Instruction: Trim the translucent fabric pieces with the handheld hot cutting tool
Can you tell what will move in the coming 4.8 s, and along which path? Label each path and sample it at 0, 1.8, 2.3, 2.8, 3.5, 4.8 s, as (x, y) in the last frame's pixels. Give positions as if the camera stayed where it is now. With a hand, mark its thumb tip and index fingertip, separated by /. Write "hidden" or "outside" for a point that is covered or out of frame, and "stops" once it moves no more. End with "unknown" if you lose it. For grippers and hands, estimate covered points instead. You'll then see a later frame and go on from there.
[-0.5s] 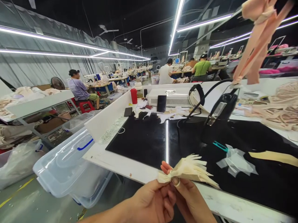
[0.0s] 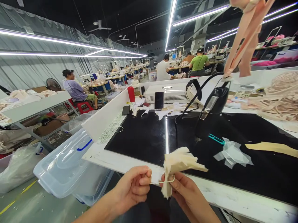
cream fabric bundle with cardboard template: (178, 164) (148, 153) (160, 156) (151, 142) (150, 130) (150, 133)
left hand: (150, 172)/(148, 179) (152, 160)/(155, 166) (156, 166)/(157, 174) (146, 149)/(151, 148) (146, 139)/(149, 139) (150, 129)/(155, 130)

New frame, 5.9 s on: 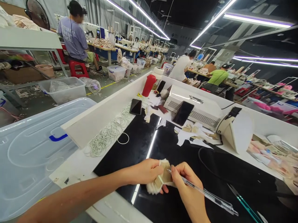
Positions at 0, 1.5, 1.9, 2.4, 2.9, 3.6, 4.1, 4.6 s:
cream fabric bundle with cardboard template: (163, 175) (161, 176) (162, 176) (164, 175) (162, 170) (178, 182) outside outside
clear ballpoint pen: (203, 191) (200, 192) (201, 192) (207, 196) (190, 184) (210, 212) outside outside
left hand: (168, 170)/(169, 178) (164, 172)/(168, 180) (165, 172)/(168, 180) (164, 170)/(169, 179) (166, 164)/(167, 167) (163, 179)/(168, 176) (161, 191)/(169, 182) (160, 179)/(165, 172)
right hand: (171, 167)/(175, 179) (170, 167)/(174, 180) (171, 168)/(176, 181) (182, 167)/(180, 170) (168, 164)/(172, 168) (185, 187)/(187, 184) unknown

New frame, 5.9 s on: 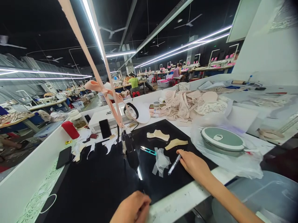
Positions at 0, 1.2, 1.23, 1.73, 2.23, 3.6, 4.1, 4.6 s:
clear ballpoint pen: (175, 164) (162, 167) (161, 166) (156, 159) stops
bunch of translucent fabric pieces: (161, 162) (144, 189) (143, 190) (127, 222) (110, 205) (110, 165) (109, 169) (107, 173)
right hand: (183, 157)/(178, 155) (170, 161)/(167, 157) (169, 161)/(165, 156) (144, 210)/(135, 187) (111, 200)/(118, 205) (109, 164)/(108, 167) (110, 165)/(111, 169) (107, 167)/(108, 177)

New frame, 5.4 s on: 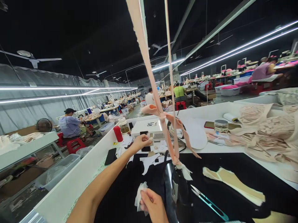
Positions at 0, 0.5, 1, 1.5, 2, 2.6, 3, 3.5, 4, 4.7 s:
bunch of translucent fabric pieces: (141, 197) (140, 196) (143, 200) (144, 197) (142, 199) (140, 196) (140, 197) (136, 193) (139, 199) (142, 202)
small brown cardboard template: (146, 138) (138, 176) (143, 184) (145, 184) (144, 187) (140, 183) (141, 184) (137, 180) (140, 183) (143, 186)
left hand: (151, 140)/(150, 138) (141, 185)/(142, 181) (143, 196)/(145, 191) (143, 201)/(146, 197) (146, 199)/(145, 199) (142, 192)/(141, 192) (142, 197)/(143, 193) (139, 192)/(140, 191) (141, 197)/(140, 195) (144, 200)/(144, 197)
right hand: (139, 188)/(139, 199) (143, 194)/(141, 193) (146, 196)/(144, 192) (147, 195)/(144, 189) (144, 199)/(143, 195) (149, 193)/(146, 190) (146, 195)/(145, 193) (141, 203)/(137, 201) (145, 197)/(143, 193) (145, 198)/(145, 196)

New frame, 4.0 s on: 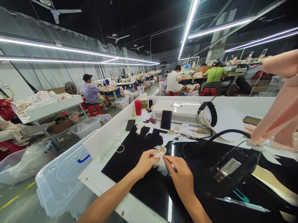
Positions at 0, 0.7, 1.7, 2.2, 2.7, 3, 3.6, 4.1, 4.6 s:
bunch of translucent fabric pieces: (160, 160) (162, 163) (161, 163) (160, 162) (162, 164) (162, 167) (164, 166) (164, 138) (194, 130)
small brown cardboard template: (162, 150) (164, 153) (164, 155) (164, 154) (166, 155) (168, 159) (169, 157) hidden hidden
left hand: (163, 159)/(161, 158) (165, 162)/(164, 161) (160, 164)/(161, 163) (161, 160)/(161, 162) (161, 164)/(162, 164) (163, 168)/(163, 165) (163, 157)/(166, 163) (164, 136)/(162, 138) (192, 126)/(189, 124)
right hand: (167, 161)/(164, 158) (166, 162)/(164, 160) (165, 164)/(164, 167) (163, 164)/(162, 165) (164, 160)/(163, 162) (165, 160)/(165, 164) (166, 158)/(167, 165) (168, 154)/(161, 154) (156, 163)/(150, 160)

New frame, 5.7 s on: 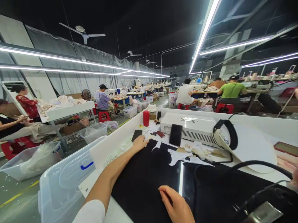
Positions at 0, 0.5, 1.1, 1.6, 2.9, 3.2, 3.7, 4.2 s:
white fabric stack with paper pattern: (147, 136) (152, 137) (176, 172) (161, 194) (159, 196) (161, 197) (160, 197) (158, 199)
left hand: (147, 141)/(145, 138) (150, 143)/(150, 143) (173, 187)/(174, 196) (164, 208)/(176, 189) (163, 196)/(167, 195) (164, 196)/(164, 198) (162, 197)/(165, 195) (162, 198)/(164, 197)
right hand: (161, 191)/(158, 193) (163, 186)/(161, 185) (174, 180)/(168, 179) (161, 199)/(155, 191) (168, 192)/(163, 187) (166, 192)/(163, 188) (173, 189)/(170, 186) (164, 193)/(162, 188)

